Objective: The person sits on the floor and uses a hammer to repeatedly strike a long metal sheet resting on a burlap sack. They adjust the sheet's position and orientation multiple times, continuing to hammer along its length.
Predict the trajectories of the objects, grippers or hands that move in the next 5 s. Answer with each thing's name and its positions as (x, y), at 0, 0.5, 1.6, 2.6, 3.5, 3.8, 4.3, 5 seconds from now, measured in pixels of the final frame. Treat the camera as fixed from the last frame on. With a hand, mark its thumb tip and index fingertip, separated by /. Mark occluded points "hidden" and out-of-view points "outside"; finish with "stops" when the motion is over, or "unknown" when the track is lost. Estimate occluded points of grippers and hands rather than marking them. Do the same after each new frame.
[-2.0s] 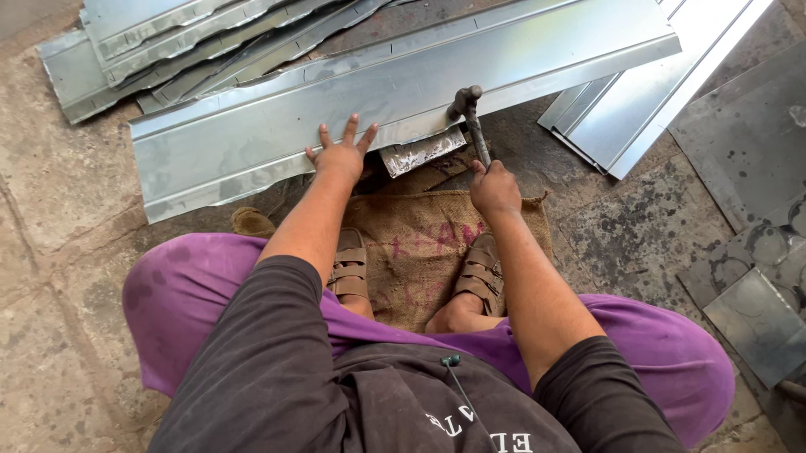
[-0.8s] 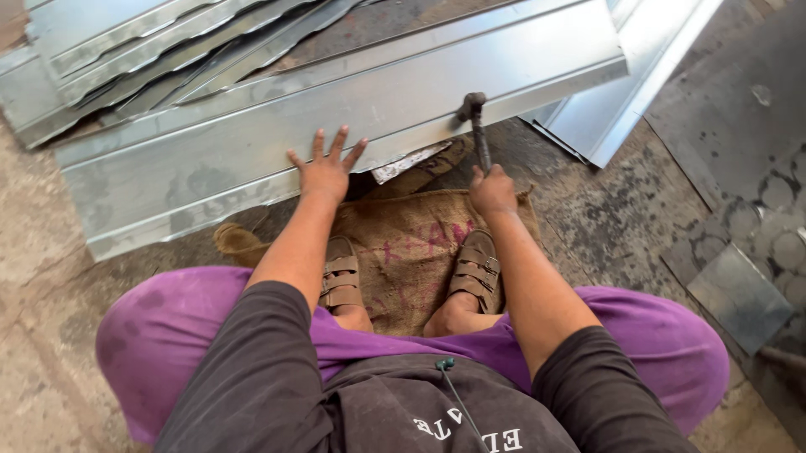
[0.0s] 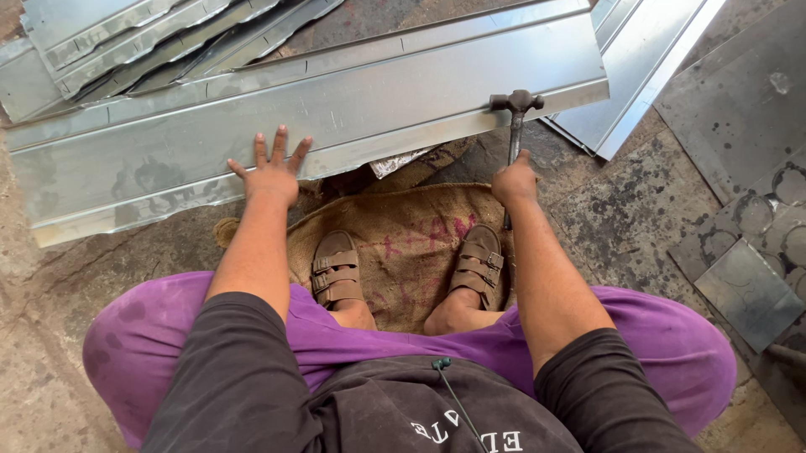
ball-peen hammer: (515, 141) (518, 150) (510, 140) (580, 108) (460, 156) (617, 81) (553, 95) (620, 117)
long galvanized metal sheet: (315, 120) (322, 119) (303, 106) (305, 113) (315, 118) (315, 121) (343, 109) (323, 117)
left hand: (284, 186)/(313, 137) (408, 153)/(399, 120) (388, 119)/(379, 88) (393, 119)/(379, 89) (395, 115)/(380, 85) (393, 115)/(380, 85) (391, 118)/(385, 83) (392, 126)/(408, 93)
right hand: (506, 170)/(529, 153) (507, 174)/(531, 159) (500, 164)/(506, 160) (560, 114)/(552, 124) (472, 168)/(477, 167) (559, 129)/(539, 138) (534, 127)/(516, 145) (589, 131)/(581, 118)

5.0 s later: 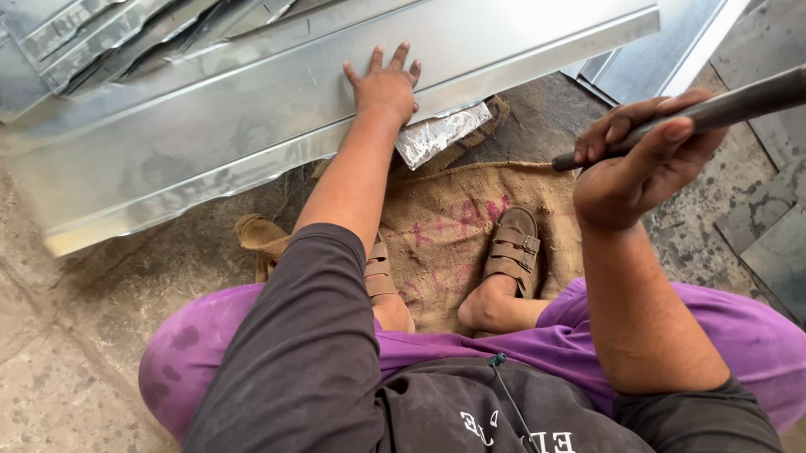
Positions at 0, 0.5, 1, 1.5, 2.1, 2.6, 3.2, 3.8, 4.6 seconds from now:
ball-peen hammer: (724, 111) (761, 178) (486, 114) (487, 127) (497, 97) (527, 86) (491, 122) (470, 131) (489, 127)
long galvanized metal sheet: (330, 98) (335, 104) (317, 94) (316, 102) (321, 96) (329, 95) (340, 93) (341, 82) (331, 91)
left hand: (409, 104)/(425, 63) (379, 95)/(409, 64) (382, 129)/(433, 54) (381, 127)/(434, 59) (382, 133)/(429, 65) (376, 130)/(427, 64) (377, 123)/(430, 60) (382, 119)/(433, 54) (383, 117)/(430, 58)
right hand: (681, 130)/(666, 108) outside/(792, 184) (491, 152)/(495, 157) (488, 155)/(495, 154) (498, 152)/(504, 151) (516, 140)/(518, 144) (499, 147)/(509, 149) (482, 148)/(490, 150) (496, 155)/(504, 160)

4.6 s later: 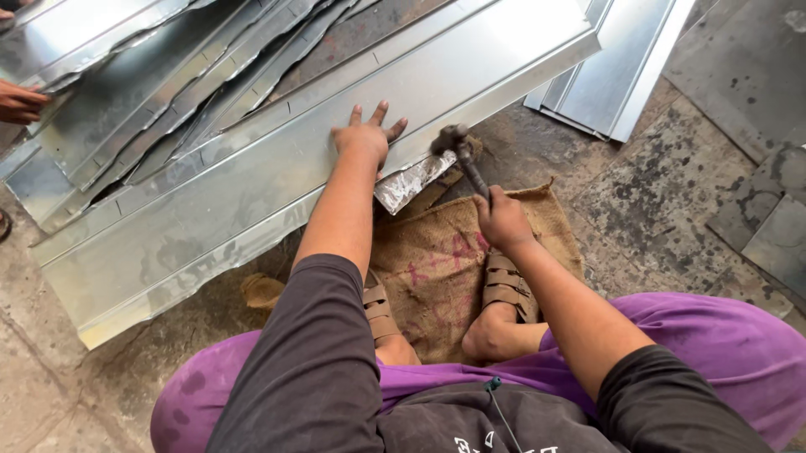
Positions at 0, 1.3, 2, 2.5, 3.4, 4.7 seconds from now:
ball-peen hammer: (470, 170) (544, 236) stops
long galvanized metal sheet: (321, 157) (342, 134) (340, 118) (348, 89) (360, 84) (425, 95)
left hand: (369, 174)/(406, 118) (372, 200)/(420, 171) (392, 200)/(414, 160) (384, 171)/(392, 122) (363, 147)/(324, 104) (422, 235)/(412, 244)
right hand: (480, 194)/(490, 198) (552, 172)/(593, 141) (541, 195)/(599, 171) (530, 210)/(586, 188) (505, 241)/(515, 204) (431, 219)/(449, 190)

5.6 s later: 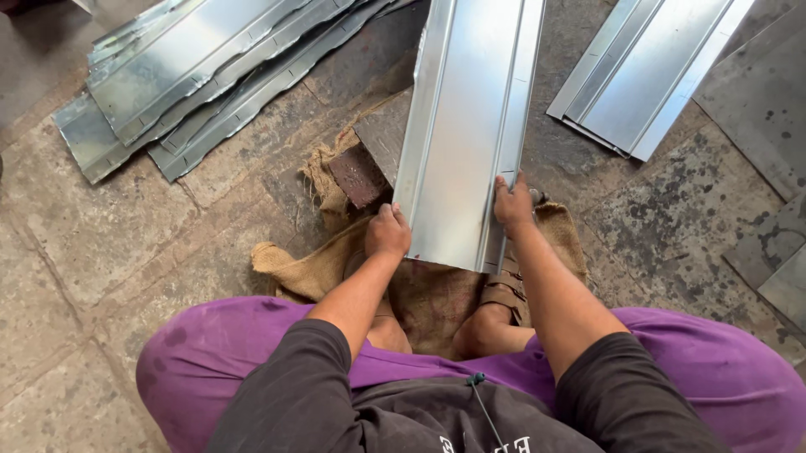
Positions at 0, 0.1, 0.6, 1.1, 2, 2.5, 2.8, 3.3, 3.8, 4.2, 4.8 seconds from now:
ball-peen hammer: (538, 208) (538, 208) (538, 208) (525, 223) (555, 159) (392, 155) (426, 108) (423, 95) (387, 156) (497, 185) (527, 194)
long galvanized metal sheet: (476, 88) (468, 89) (456, 102) (461, 106) (463, 97) (462, 86) (460, 85) (457, 87) (458, 88) (463, 97) (465, 96)
right hand: (500, 172)/(513, 164) (499, 169)/(510, 160) (534, 200)/(543, 194) (529, 234)/(544, 216) (585, 160)/(586, 164) (456, 171)/(464, 166) (557, 119)/(532, 126) (484, 144)/(480, 155) (441, 175)/(450, 169) (473, 174)/(468, 173) (502, 183)/(493, 179)

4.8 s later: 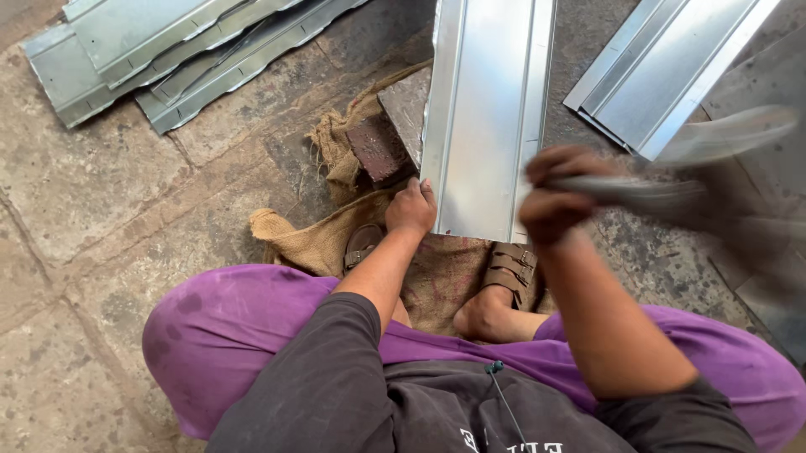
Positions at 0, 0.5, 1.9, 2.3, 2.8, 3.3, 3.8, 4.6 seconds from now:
ball-peen hammer: (649, 195) (682, 120) (452, 122) (448, 131) (565, 188) (531, 230) stops
long galvanized metal sheet: (491, 82) (491, 74) (486, 71) (486, 74) (484, 99) (485, 100) (486, 94) (437, 44)
left hand: (426, 180)/(418, 188) (424, 181)/(417, 189) (420, 180)/(416, 189) (420, 183)/(415, 192) (421, 188)/(416, 196) (417, 188)/(407, 192) (413, 158)/(377, 132) (398, 134)/(361, 114)
right hand: (546, 177)/(532, 172) (576, 167)/(553, 149) (472, 154)/(480, 158) (473, 157)/(481, 162) (549, 197)/(549, 211) (544, 177)/(536, 190) (526, 158)/(522, 161) (505, 89)/(503, 95)

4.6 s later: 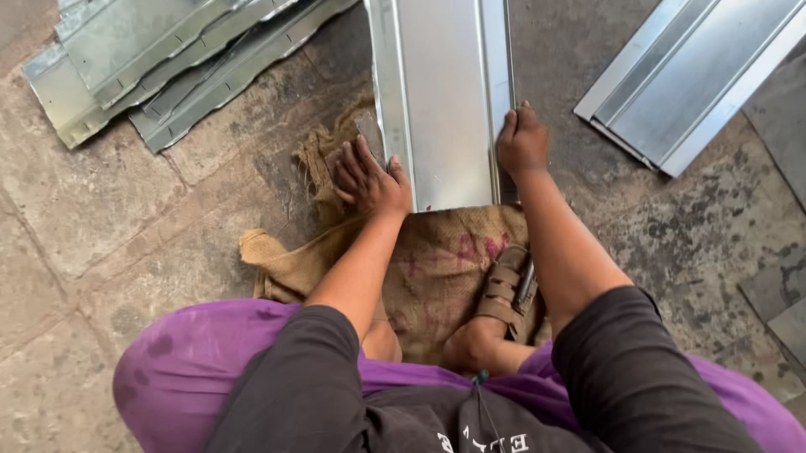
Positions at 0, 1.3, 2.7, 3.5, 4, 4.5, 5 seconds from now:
ball-peen hammer: (533, 258) (533, 258) (443, 188) (546, 204) (524, 219) (483, 219) (495, 216)
long galvanized metal sheet: (441, 76) (445, 77) (462, 67) (467, 72) stops
left hand: (396, 168)/(358, 147) (395, 80)/(388, 100) (408, 68)/(406, 88) (411, 76)/(412, 93) stops
right hand: (513, 122)/(511, 127) (506, 135)/(532, 124) (459, 207)/(458, 202) (489, 186)/(491, 182) (504, 218)/(484, 204) (464, 213)/(464, 207) (460, 193)/(458, 196)

